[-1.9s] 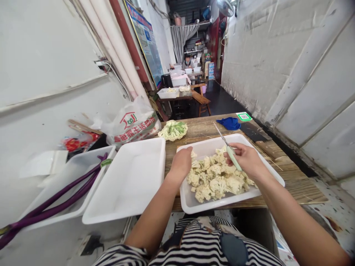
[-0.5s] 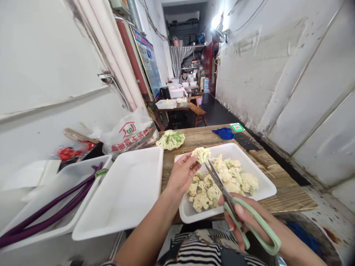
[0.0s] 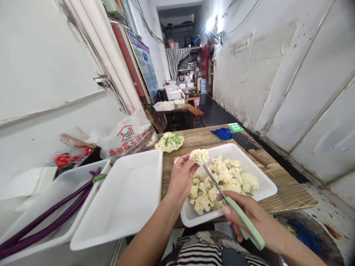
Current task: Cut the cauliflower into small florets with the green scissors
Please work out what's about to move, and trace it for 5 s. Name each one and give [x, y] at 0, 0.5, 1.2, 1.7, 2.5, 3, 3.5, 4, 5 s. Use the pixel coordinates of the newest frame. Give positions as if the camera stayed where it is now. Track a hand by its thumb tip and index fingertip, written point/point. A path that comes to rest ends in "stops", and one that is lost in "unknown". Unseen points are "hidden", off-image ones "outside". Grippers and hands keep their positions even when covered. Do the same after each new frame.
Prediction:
green-handled scissors: [229, 202] [228, 203] [235, 186] [224, 158] [231, 184] [229, 184] [228, 186] [234, 190] [218, 160]
cauliflower floret: [199, 157] [201, 159] [199, 161] [208, 163] [191, 157] [195, 156] [196, 158] [191, 157] [203, 163]
left hand: [197, 158]/[193, 155] [198, 160]/[194, 156] [194, 163]/[191, 162] [205, 166]/[202, 160] [192, 159]/[186, 153] [194, 157]/[192, 153] [196, 158]/[195, 153] [191, 155]/[192, 155] [206, 169]/[202, 158]
right hand: [217, 208]/[215, 206] [214, 208]/[221, 214] [221, 193]/[224, 185] [214, 167]/[217, 157] [226, 189]/[228, 176] [225, 190]/[227, 181] [225, 189]/[227, 184] [229, 196]/[231, 191] [206, 167]/[212, 160]

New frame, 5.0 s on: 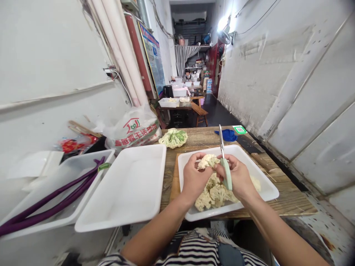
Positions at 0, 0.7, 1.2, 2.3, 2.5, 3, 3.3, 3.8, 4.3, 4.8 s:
green-handled scissors: [224, 159] [218, 158] [218, 153] [263, 172] [265, 174] [262, 173] [263, 172] [262, 173] [261, 173] [263, 189]
cauliflower floret: [209, 161] [206, 160] [193, 162] hidden hidden hidden hidden hidden hidden hidden
left hand: [211, 167]/[207, 156] [206, 167]/[208, 155] [195, 164]/[199, 151] [211, 160]/[211, 160] [211, 160]/[213, 160] [209, 161]/[211, 159] [196, 163]/[199, 161] [217, 173]/[232, 173] [227, 177]/[233, 179] [214, 154]/[214, 152]
right hand: [211, 165]/[217, 159] [208, 165]/[214, 158] [207, 161]/[214, 152] [255, 177]/[255, 169] [258, 178]/[257, 172] [256, 177]/[254, 171] [257, 178]/[255, 171] [256, 176]/[254, 170] [254, 178]/[254, 171] [275, 205]/[246, 184]

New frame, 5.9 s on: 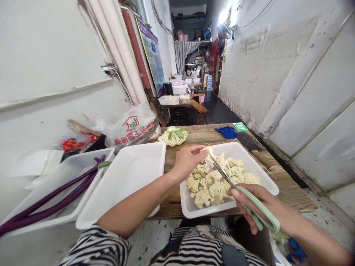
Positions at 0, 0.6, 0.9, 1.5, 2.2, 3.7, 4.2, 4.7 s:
green-handled scissors: [237, 190] [233, 190] [233, 163] [229, 160] [220, 162] [254, 172] [245, 195] [247, 193]
cauliflower floret: [208, 154] [201, 157] [214, 160] [215, 160] [210, 161] hidden hidden hidden
cauliflower floret: hidden hidden hidden hidden hidden [206, 158] [212, 150] [212, 152]
left hand: [210, 150]/[210, 150] [202, 152]/[202, 155] [212, 153]/[214, 154] [214, 167]/[218, 154] [209, 166]/[216, 156] [203, 158]/[205, 156] [208, 153]/[211, 145] [213, 154]/[211, 151]
right hand: [228, 195]/[243, 209] [227, 197]/[239, 209] [219, 172]/[227, 168] [217, 170]/[222, 161] [217, 167]/[214, 160] [251, 171]/[245, 174] [240, 198]/[239, 206] [248, 197]/[235, 197]

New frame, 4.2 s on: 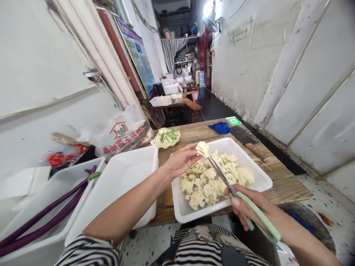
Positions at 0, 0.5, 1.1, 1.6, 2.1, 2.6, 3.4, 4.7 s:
green-handled scissors: [235, 194] [238, 191] [250, 194] [248, 195] [256, 196] [245, 200] [262, 197] [230, 197]
cauliflower floret: hidden hidden hidden hidden [217, 160] [206, 154] hidden hidden
left hand: [198, 153]/[200, 144] [203, 153]/[201, 150] [218, 178]/[211, 171] [207, 180]/[216, 174] [219, 168]/[218, 159] [207, 158]/[210, 147] [213, 166]/[222, 164] [205, 151]/[198, 147]
right hand: [229, 198]/[230, 206] [237, 196]/[227, 196] [251, 196]/[237, 194] [249, 197]/[236, 197] [258, 199]/[244, 201] [244, 203]/[242, 215] [267, 204]/[250, 200] [230, 199]/[230, 218]

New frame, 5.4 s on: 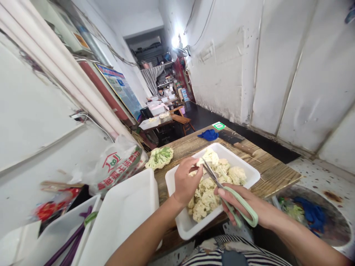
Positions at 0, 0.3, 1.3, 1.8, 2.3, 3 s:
green-handled scissors: [221, 188] [223, 188] [243, 181] [247, 190] [266, 168] [244, 184]
cauliflower floret: [208, 159] [209, 160] [214, 162] [218, 156] [243, 171] [214, 151]
left hand: [201, 167]/[201, 160] [200, 171]/[203, 165] [214, 167]/[213, 164] [220, 163]/[211, 158] [242, 178]/[238, 169] [217, 159]/[212, 154]
right hand: [216, 191]/[223, 205] [215, 193]/[228, 203] [237, 179]/[238, 192] [239, 194]/[251, 208] [244, 172]/[249, 162] [238, 187]/[235, 183]

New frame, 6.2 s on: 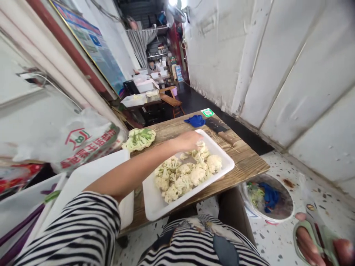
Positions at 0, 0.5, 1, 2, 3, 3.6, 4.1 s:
green-handled scissors: hidden [242, 202] [223, 188] [194, 165] [192, 166] [200, 141] [204, 135]
cauliflower floret: hidden hidden [196, 136] [172, 134] [177, 145] [182, 145] [168, 146]
left hand: [199, 148]/[202, 142] [199, 146]/[195, 146] [195, 139]/[195, 134] [170, 137]/[165, 135] [176, 146]/[172, 144] [177, 149]/[175, 142] [168, 151]/[169, 141]

